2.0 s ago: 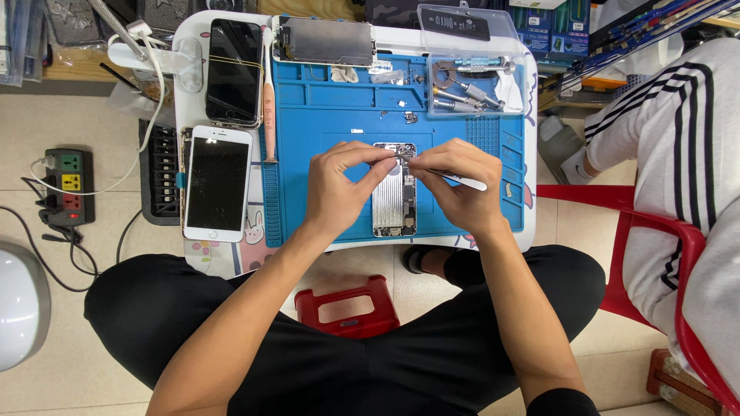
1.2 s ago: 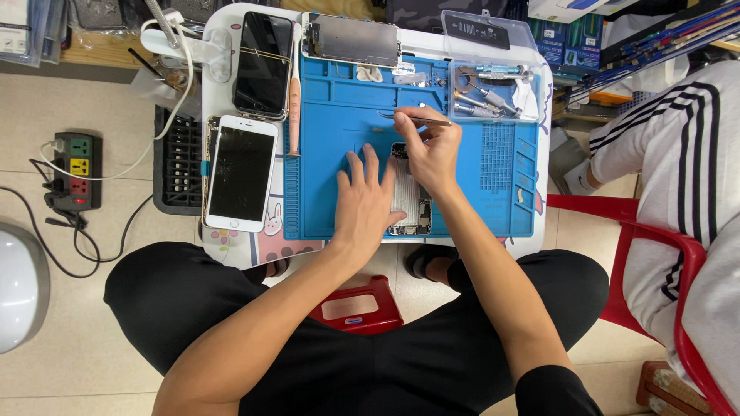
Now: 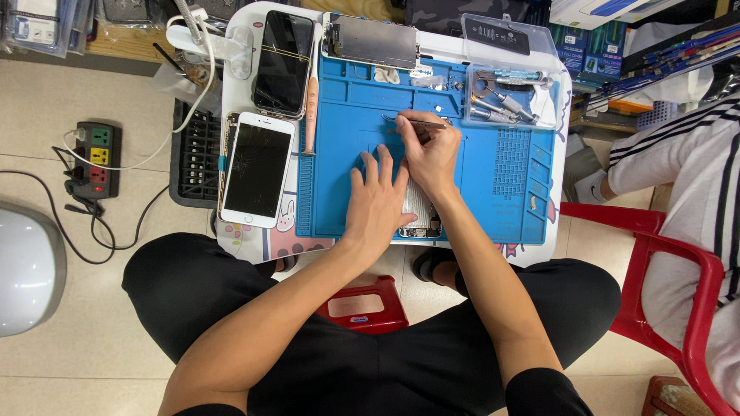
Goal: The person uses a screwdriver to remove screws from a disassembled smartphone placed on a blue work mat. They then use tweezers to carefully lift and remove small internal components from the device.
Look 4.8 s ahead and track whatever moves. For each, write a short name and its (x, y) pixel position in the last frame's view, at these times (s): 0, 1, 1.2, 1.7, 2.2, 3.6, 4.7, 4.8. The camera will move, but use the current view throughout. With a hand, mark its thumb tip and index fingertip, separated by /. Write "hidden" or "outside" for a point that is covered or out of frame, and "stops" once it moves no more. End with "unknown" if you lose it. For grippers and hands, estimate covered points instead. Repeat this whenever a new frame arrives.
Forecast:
metal tweezers: (421, 122) (420, 123) (420, 122) (443, 129) (489, 179) (489, 179) hidden hidden
silver precision screwdriver: (511, 104) (511, 104) (511, 104) (511, 104) (511, 104) (515, 107) (450, 140) (449, 141)
right hand: (401, 117)/(399, 115) (400, 117)/(398, 113) (402, 117)/(399, 113) (424, 118)/(422, 114) (463, 196)/(472, 159) (515, 108)/(519, 102) (433, 143)/(435, 141) (433, 143)/(435, 140)

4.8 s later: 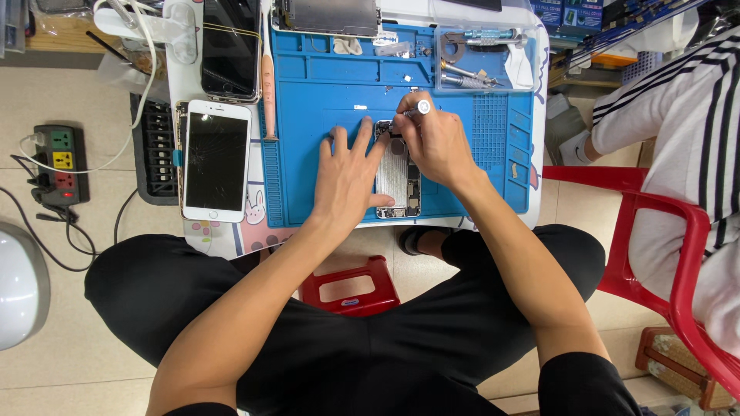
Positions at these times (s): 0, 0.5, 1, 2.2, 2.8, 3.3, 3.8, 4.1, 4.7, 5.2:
silver precision screwdriver: (416, 111) (412, 114) (407, 117) (401, 120) (399, 122) (399, 121) (398, 122) (404, 121) (411, 118) (496, 75)
left hand: (391, 205)/(384, 140) (392, 205)/(384, 140) (392, 205)/(384, 138) (394, 206)/(380, 132) (392, 206)/(378, 129) stops
right hand: (400, 115)/(402, 112) (395, 119)/(398, 114) (392, 120)/(401, 87) (406, 111)/(401, 110) (404, 111)/(395, 102) (402, 114)/(394, 101) (408, 111)/(396, 104) (394, 116)/(396, 101) (401, 115)/(403, 98) (471, 66)/(486, 67)

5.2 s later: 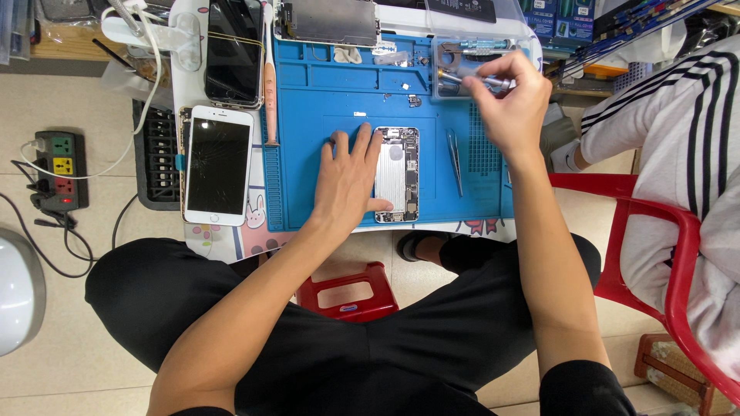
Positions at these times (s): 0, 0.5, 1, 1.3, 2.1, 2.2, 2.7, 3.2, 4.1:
metal tweezers: (456, 163) (456, 163) (456, 163) (450, 148) (415, 151) (415, 150) (414, 153) (414, 152) (429, 146)
left hand: (392, 206)/(375, 132) (392, 207)/(375, 132) (389, 211)/(376, 140) (388, 211)/(380, 145) stops
right hand: (466, 74)/(480, 75) (483, 76)/(483, 69) (461, 124)/(468, 128) (453, 155)/(458, 156) (408, 148)/(410, 146) (408, 149)/(410, 147) (401, 148)/(403, 145) (402, 148)/(402, 146) (422, 144)/(423, 143)

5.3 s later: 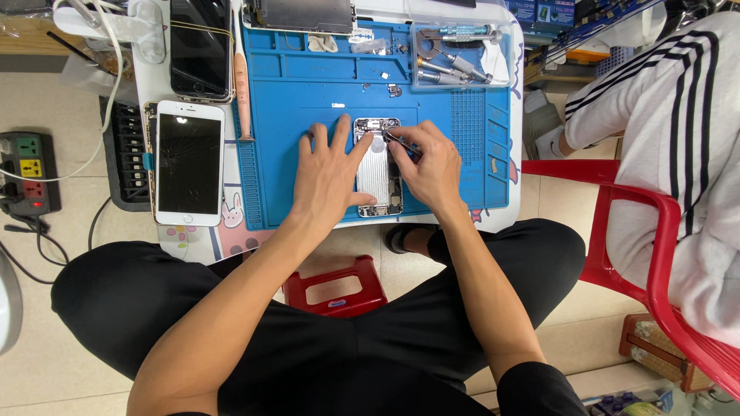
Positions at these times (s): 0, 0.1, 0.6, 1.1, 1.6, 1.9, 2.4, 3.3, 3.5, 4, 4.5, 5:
metal tweezers: (405, 144) (405, 145) (405, 144) (405, 145) (404, 144) (397, 141) (393, 140) (394, 139) (393, 139) stops

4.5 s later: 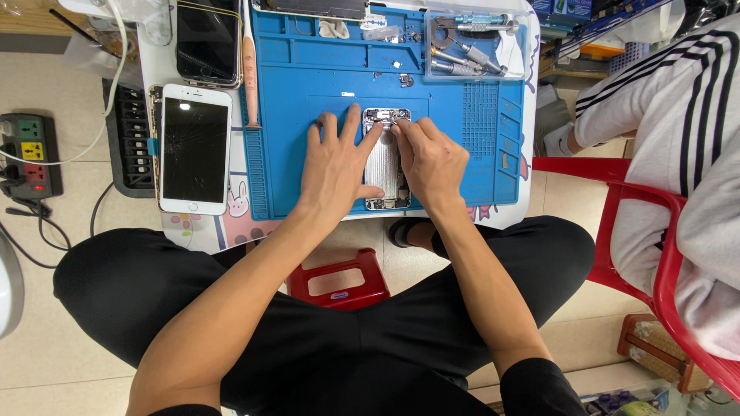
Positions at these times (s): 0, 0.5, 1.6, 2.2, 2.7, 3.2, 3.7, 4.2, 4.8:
metal tweezers: (399, 128) (399, 128) (416, 128) (423, 129) (418, 125) (414, 125) (421, 131) stops
left hand: (382, 198)/(377, 129) (380, 198)/(374, 124) (379, 197)/(374, 123) (388, 192)/(381, 114) (387, 194)/(373, 121) (380, 193)/(366, 123) stops
right hand: (397, 125)/(397, 127) (400, 125)/(398, 127) (407, 123)/(409, 119) (412, 130)/(409, 117) (412, 130)/(415, 110) (404, 119)/(400, 111) stops

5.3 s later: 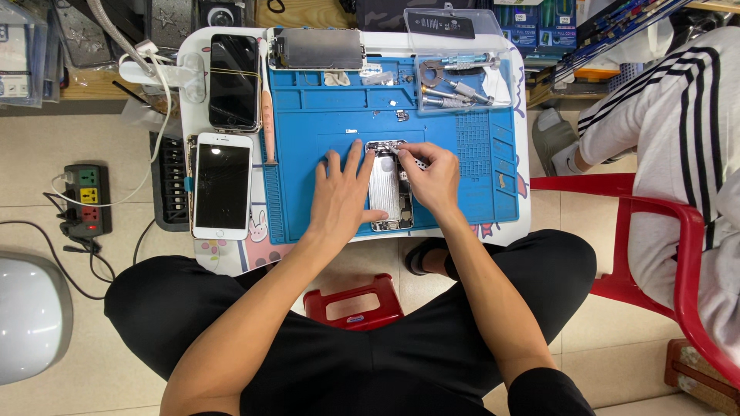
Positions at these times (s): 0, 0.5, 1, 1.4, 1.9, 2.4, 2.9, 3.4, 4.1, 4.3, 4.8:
metal tweezers: (416, 162) (416, 161) (420, 160) (421, 153) (418, 158) (412, 164) (416, 147) (451, 139) (434, 175) (425, 176) (420, 175)
small black phone component: (390, 149) (390, 149) (385, 147) (381, 134) (375, 145) (372, 150) (369, 151) (372, 152) (377, 154) (381, 159) (381, 160)
left hand: (387, 218)/(370, 154) (386, 219)/(374, 155) (386, 219)/(374, 159) (385, 221)/(371, 161) (375, 149)/(378, 146) (369, 150)/(375, 149) (365, 151)/(373, 151) (369, 151)/(376, 151) (377, 158)/(382, 157) (378, 158)/(385, 161) (377, 162)/(386, 169)
right hand: (404, 152)/(398, 146) (404, 152)/(396, 146) (406, 150)/(399, 143) (412, 142)/(405, 136) (407, 150)/(401, 145) (400, 154)/(394, 150) (427, 154)/(407, 145) (439, 135)/(438, 134) (409, 167)/(407, 168) (404, 168)/(400, 168) (402, 168)/(399, 168)

